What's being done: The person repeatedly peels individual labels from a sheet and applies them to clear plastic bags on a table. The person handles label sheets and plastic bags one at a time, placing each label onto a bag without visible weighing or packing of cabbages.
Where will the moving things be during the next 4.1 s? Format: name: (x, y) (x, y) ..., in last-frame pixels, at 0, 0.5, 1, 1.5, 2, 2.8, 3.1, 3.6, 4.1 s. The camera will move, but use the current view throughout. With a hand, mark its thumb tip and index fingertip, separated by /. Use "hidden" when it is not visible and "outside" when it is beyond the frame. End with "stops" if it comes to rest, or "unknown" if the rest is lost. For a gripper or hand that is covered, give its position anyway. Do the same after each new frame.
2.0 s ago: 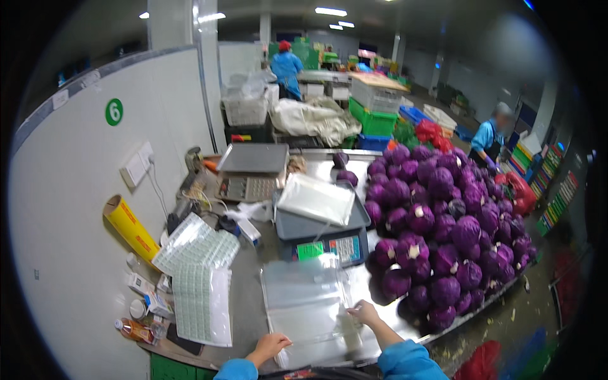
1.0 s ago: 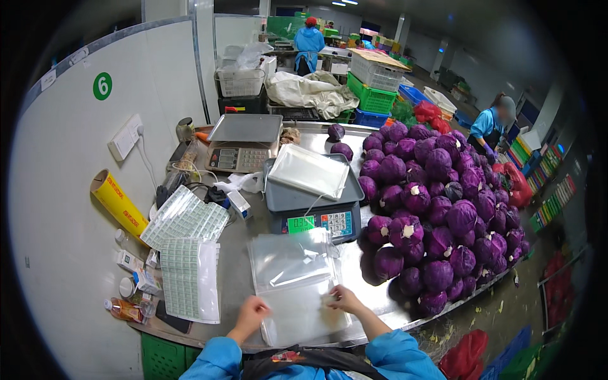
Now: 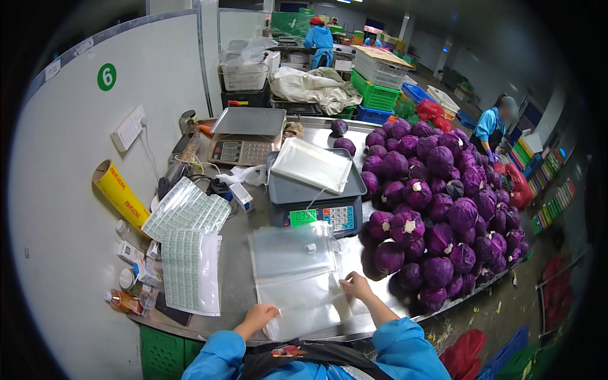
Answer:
green and white label sheet: (191, 273) (185, 265) (249, 302) (261, 325) (198, 259) stops
small strip of green labels: hidden hidden hidden hidden (339, 305) (337, 288) (336, 288) (358, 277) (327, 290)
clear plastic bag: hidden hidden hidden hidden hidden (301, 304) (298, 280) (293, 253) hidden
left hand: (277, 310)/(275, 312) (204, 287)/(202, 276) (237, 293)/(240, 291) (238, 291)/(244, 286) (238, 307)/(240, 300) (279, 318)/(279, 317) (270, 302)/(271, 302) (281, 322)/(278, 318) (281, 323)/(280, 320)
right hand: (341, 283)/(349, 282) (328, 288)/(331, 287) (269, 297)/(271, 269) (276, 302)/(281, 294) (333, 292)/(336, 295) (336, 285)/(345, 281) (330, 286)/(339, 278) (358, 265)/(362, 266) (326, 299)/(328, 284)

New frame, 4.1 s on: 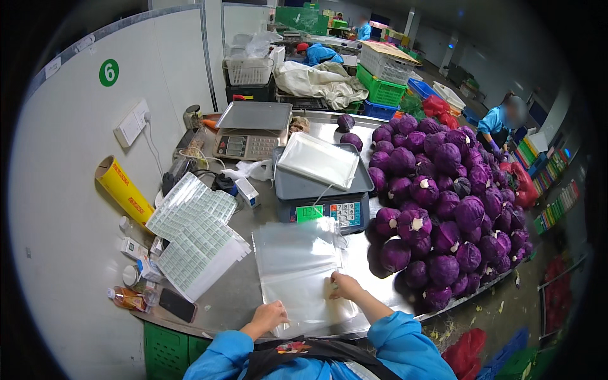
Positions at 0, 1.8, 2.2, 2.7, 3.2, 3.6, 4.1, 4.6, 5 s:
green and white label sheet: (201, 258) (201, 258) (201, 258) (201, 258) (193, 252) (261, 294) (272, 302) (194, 255) (207, 249)
small strip of green labels: (333, 287) (351, 278) (358, 284) hidden hidden hidden hidden hidden hidden
small strip of green labels: hidden hidden hidden hidden hidden hidden hidden (343, 298) (348, 283)
left hand: (286, 320)/(284, 317) (288, 313)/(286, 312) (283, 315)/(281, 313) (267, 285)/(259, 276) (217, 270)/(219, 261) (243, 282)/(255, 277) (250, 288)/(266, 284) (229, 296)/(232, 291) (276, 311)/(276, 309)
right hand: (331, 295)/(334, 281) (348, 275)/(354, 276) (357, 279)/(359, 282) (339, 296)/(352, 282) (339, 293)/(346, 281) (304, 293)/(308, 270) (295, 299)/(301, 291) (334, 290)/(340, 293) (343, 282)/(351, 281)

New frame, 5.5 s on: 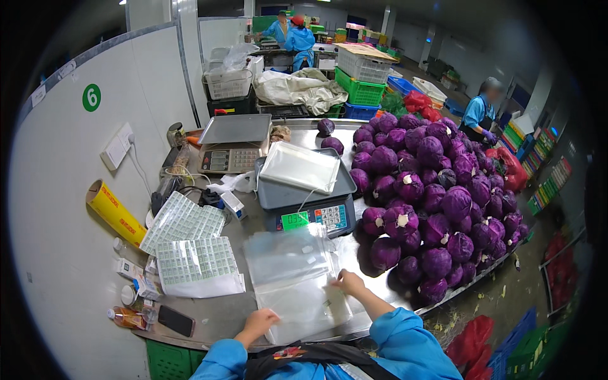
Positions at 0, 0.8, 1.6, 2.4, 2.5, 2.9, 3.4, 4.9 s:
green and white label sheet: (199, 267) (199, 267) (199, 267) (199, 267) (199, 267) (204, 265) (219, 246) (279, 296)
left hand: (272, 315)/(271, 315) (265, 262)/(267, 262) (382, 220)/(381, 211) (230, 306)/(239, 314) (208, 306)/(208, 307) (177, 284)/(161, 281) (165, 265)/(162, 250) (215, 281)/(212, 285)
right hand: (331, 285)/(342, 280) (365, 280)/(366, 284) (404, 267)/(404, 266) (416, 219)/(417, 220) (405, 234)/(404, 244) (345, 282)/(345, 294) (280, 297)/(282, 273) (345, 278)/(349, 280)

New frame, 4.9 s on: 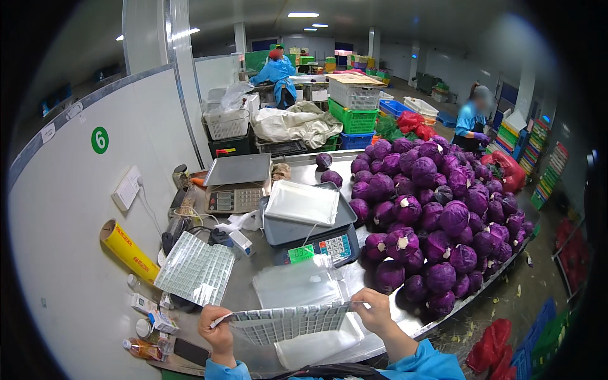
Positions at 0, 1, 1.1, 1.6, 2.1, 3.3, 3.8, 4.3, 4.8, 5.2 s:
green and white label sheet: (290, 322) (298, 338) (298, 339) (299, 336) (300, 337) (300, 328) (306, 334) (301, 330) (312, 335) (305, 328)
left hand: (230, 312)/(227, 315) (282, 321)/(279, 319) (283, 319)/(280, 318) (279, 319)/(276, 318) (273, 316)/(268, 319) (263, 312)/(259, 311) (275, 309)/(276, 309) (275, 299)/(275, 302) (295, 301)/(296, 303) (279, 318)/(272, 303)
right hand: (351, 302)/(354, 303) (312, 323)/(312, 313) (313, 322)/(313, 311) (317, 311)/(319, 298) (326, 311)/(329, 299) (341, 309)/(346, 305) (337, 317)/(337, 297) (319, 311)/(324, 284) (308, 305)/(311, 295) (321, 289)/(324, 285)

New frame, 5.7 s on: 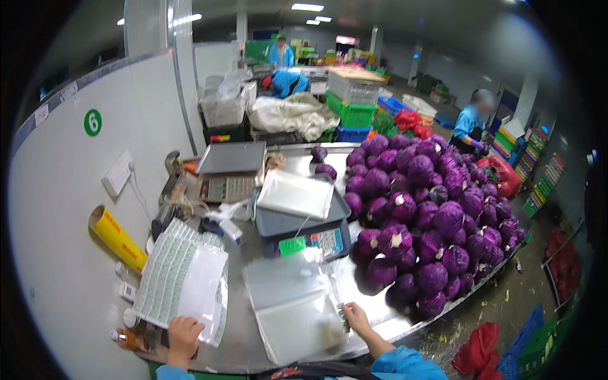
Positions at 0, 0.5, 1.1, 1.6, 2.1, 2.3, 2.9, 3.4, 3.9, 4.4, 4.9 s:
green and white label sheet: (183, 285) (209, 294) (209, 294) (209, 294) (209, 294) (209, 294) (209, 294) (209, 294) (209, 292) (189, 280) (188, 265)
small strip of green labels: (344, 318) (329, 322) (339, 307) (337, 305) (322, 311) (337, 296) (339, 294) hidden hidden hidden hidden
clear plastic bag: hidden (301, 329) (303, 324) (291, 288) (289, 279) hidden hidden hidden hidden hidden hidden
left hand: (202, 335)/(203, 328) (284, 349)/(281, 343) (284, 344)/(280, 342) (255, 316)/(253, 315) (286, 352)/(284, 346) (277, 337)/(276, 337) (264, 324)/(264, 325) (252, 315)/(251, 315) (239, 312)/(236, 298) (211, 308)/(210, 301) (200, 297)/(201, 291)
right hand: (343, 307)/(343, 310) (328, 319)/(340, 317) (334, 308)/(346, 300) (334, 309)/(339, 299) (323, 320)/(322, 306) (332, 307)/(338, 293) (334, 301)/(339, 293) (339, 299)/(349, 294) (337, 322)/(350, 307) (317, 313)/(322, 299) (314, 315)/(316, 303)

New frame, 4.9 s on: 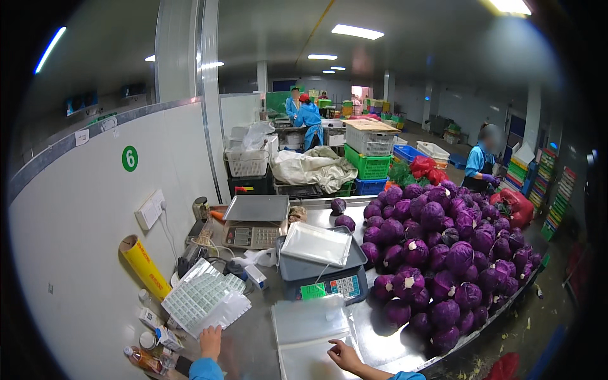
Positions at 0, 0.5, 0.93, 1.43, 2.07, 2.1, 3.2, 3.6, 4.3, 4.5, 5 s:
green and white label sheet: (207, 304) (241, 297) (290, 350) (301, 352) (257, 340) (248, 330) (210, 327) stops
small strip of green labels: hidden hidden hidden hidden (310, 338) (318, 338) (349, 371) (364, 342) (341, 357) (348, 353) (354, 348)
left hand: (216, 334)/(218, 328) (220, 324)/(227, 317) (277, 338)/(273, 329) (292, 339)/(284, 334) (240, 306)/(241, 303) (232, 304)/(234, 300) (288, 370)/(289, 367) (281, 360)/(280, 358) (295, 379)/(294, 375) outside/(294, 379) (292, 369)/(289, 365)
right hand: (328, 353)/(330, 342) (298, 331)/(299, 306) (302, 334)/(306, 328) (303, 339)/(306, 325) (307, 340)/(310, 336) (314, 335)/(315, 332) (339, 363)/(346, 360) (354, 340)/(364, 334) (337, 367)/(343, 354) (343, 357)/(351, 347) (350, 349)/(355, 347)

